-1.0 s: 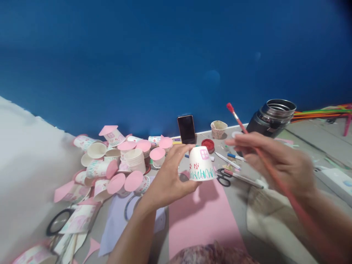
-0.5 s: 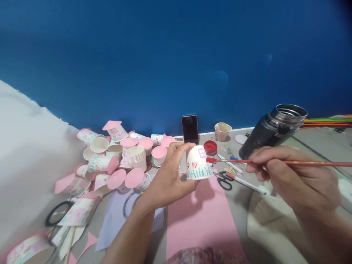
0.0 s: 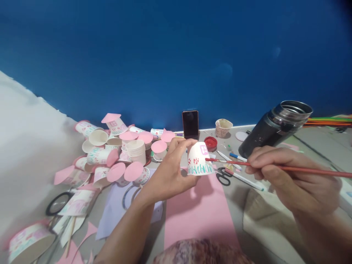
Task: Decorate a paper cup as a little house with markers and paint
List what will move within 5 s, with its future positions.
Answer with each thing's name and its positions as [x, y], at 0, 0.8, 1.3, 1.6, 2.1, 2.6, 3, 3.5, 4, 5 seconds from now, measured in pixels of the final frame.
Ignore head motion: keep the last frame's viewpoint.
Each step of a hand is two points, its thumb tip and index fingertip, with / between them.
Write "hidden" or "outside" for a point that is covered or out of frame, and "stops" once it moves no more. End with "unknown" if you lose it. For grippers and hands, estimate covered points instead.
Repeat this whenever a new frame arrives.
long red paintbrush: [279, 167] [286, 169] [289, 169] [292, 167] [296, 165] [296, 166] [296, 165] [298, 164] [301, 164] [297, 168]
right hand: [259, 167]/[252, 170] [260, 168]/[254, 173] [261, 167]/[258, 173] [267, 166]/[262, 169] [271, 163]/[265, 166] [272, 163]/[266, 167] [273, 163]/[267, 167] [272, 162]/[267, 166] [279, 160]/[272, 162] [271, 166]/[266, 170]

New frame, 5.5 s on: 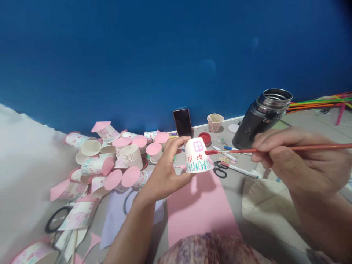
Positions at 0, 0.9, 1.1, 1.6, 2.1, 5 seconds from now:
white paper cup with drawn windows and grass: [197, 155] [190, 168] [189, 171] [191, 173] stops
long red paintbrush: [279, 149] [244, 154] [242, 156] [245, 158] [251, 157] [264, 157]
left hand: [195, 171]/[194, 140] [191, 183]/[183, 156] [191, 185]/[184, 158] [191, 187]/[187, 158] [192, 188]/[187, 159] [196, 192]/[185, 160]
right hand: [262, 150]/[259, 150] [235, 156]/[229, 156] [228, 160]/[222, 162] [226, 162]/[221, 167] [231, 161]/[226, 164] [240, 162]/[234, 165]

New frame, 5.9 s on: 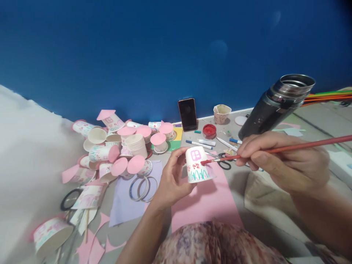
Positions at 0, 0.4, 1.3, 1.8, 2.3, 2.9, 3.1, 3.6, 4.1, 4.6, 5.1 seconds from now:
white paper cup with drawn windows and grass: [198, 164] [197, 164] [197, 165] [198, 165] [199, 165] [200, 166] [200, 166] [200, 167] [199, 165] [179, 161] [174, 158]
long red paintbrush: [277, 150] [279, 149] [277, 150] [279, 152] [281, 153] [284, 152] [287, 152] [289, 150] [298, 144] [292, 119] [212, 108]
left hand: [200, 180]/[191, 150] [200, 181]/[191, 150] [199, 184]/[189, 150] [200, 185]/[190, 150] [201, 185]/[191, 150] [201, 185]/[192, 151] [201, 185]/[192, 151] [202, 186]/[192, 151] [200, 184]/[191, 150] [181, 172]/[168, 149] [178, 167]/[165, 150]
right hand: [251, 156]/[244, 161] [252, 153]/[246, 159] [254, 152]/[248, 159] [251, 157]/[246, 161] [252, 158]/[245, 162] [248, 158]/[242, 164] [250, 156]/[244, 162] [250, 155]/[244, 160] [265, 145]/[259, 149] [245, 123]/[241, 127] [204, 117]/[207, 114]

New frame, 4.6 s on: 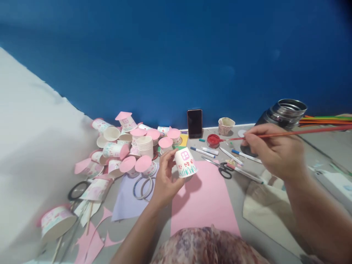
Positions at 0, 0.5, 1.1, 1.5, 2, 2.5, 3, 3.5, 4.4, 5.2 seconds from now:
white paper cup with drawn windows and grass: [185, 163] [180, 161] [194, 171] [213, 176] [207, 182] [210, 182] [200, 175] [197, 172] [196, 165] [177, 164]
long red paintbrush: [283, 134] [217, 119] [215, 117] [215, 117] [215, 117] [215, 117] [215, 117] [215, 117] [247, 132] [232, 156]
left hand: [186, 173]/[177, 151] [183, 169]/[172, 152] [201, 190]/[182, 157] [209, 205]/[194, 158] [207, 198]/[204, 171] [210, 199]/[203, 168] [199, 188]/[193, 165] [196, 182]/[190, 163] [199, 178]/[190, 157] [178, 177]/[171, 153]
right hand: [246, 135]/[243, 137] [209, 126]/[212, 124] [215, 190]/[205, 155] [222, 199]/[207, 157] [217, 194]/[211, 157] [216, 196]/[208, 165] [219, 177]/[211, 162] [211, 110]/[215, 106] [236, 130]/[232, 137] [229, 157]/[228, 158]

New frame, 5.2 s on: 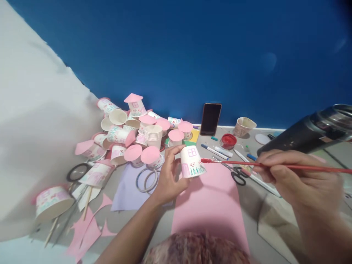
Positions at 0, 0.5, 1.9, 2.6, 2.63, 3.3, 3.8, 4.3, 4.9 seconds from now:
white paper cup with drawn windows and grass: [192, 161] [194, 164] [197, 167] [198, 169] [198, 169] [199, 170] [199, 168] [200, 163] [197, 164]
long red paintbrush: [278, 166] [264, 164] [272, 167] [273, 170] [274, 170] [276, 171] [283, 171] [299, 157] [249, 111]
left hand: [191, 176]/[185, 147] [193, 180]/[189, 150] [196, 185]/[193, 152] [197, 186]/[195, 154] [197, 186]/[195, 154] [197, 187]/[195, 154] [196, 187]/[195, 153] [196, 181]/[191, 151] [196, 174]/[189, 151]
right hand: [269, 165]/[265, 166] [255, 162]/[254, 164] [267, 164]/[264, 166] [262, 168]/[261, 169] [264, 168]/[263, 169] [263, 169]/[262, 170] [270, 168]/[268, 169] [298, 154]/[291, 154] [238, 115]/[240, 123]

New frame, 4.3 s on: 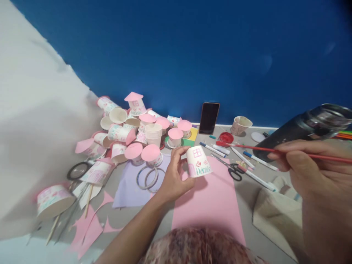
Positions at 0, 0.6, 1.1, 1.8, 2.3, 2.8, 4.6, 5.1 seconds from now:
white paper cup with drawn windows and grass: [198, 161] [196, 162] [200, 161] [201, 168] [207, 172] [199, 187] [181, 162] [181, 166]
long red paintbrush: [286, 153] [244, 111] [231, 114] stops
left hand: [194, 178]/[190, 150] [195, 172]/[188, 150] [202, 174]/[191, 150] [195, 175]/[201, 161] [206, 181]/[205, 164] [207, 203]/[191, 180] [176, 170]/[184, 157] [195, 207]/[197, 189]
right hand: [285, 150]/[280, 150] [233, 115]/[236, 123] [237, 125]/[238, 121] [230, 181]/[227, 182] [227, 183]/[223, 182] [219, 189]/[214, 180] [211, 231]/[209, 228] unknown

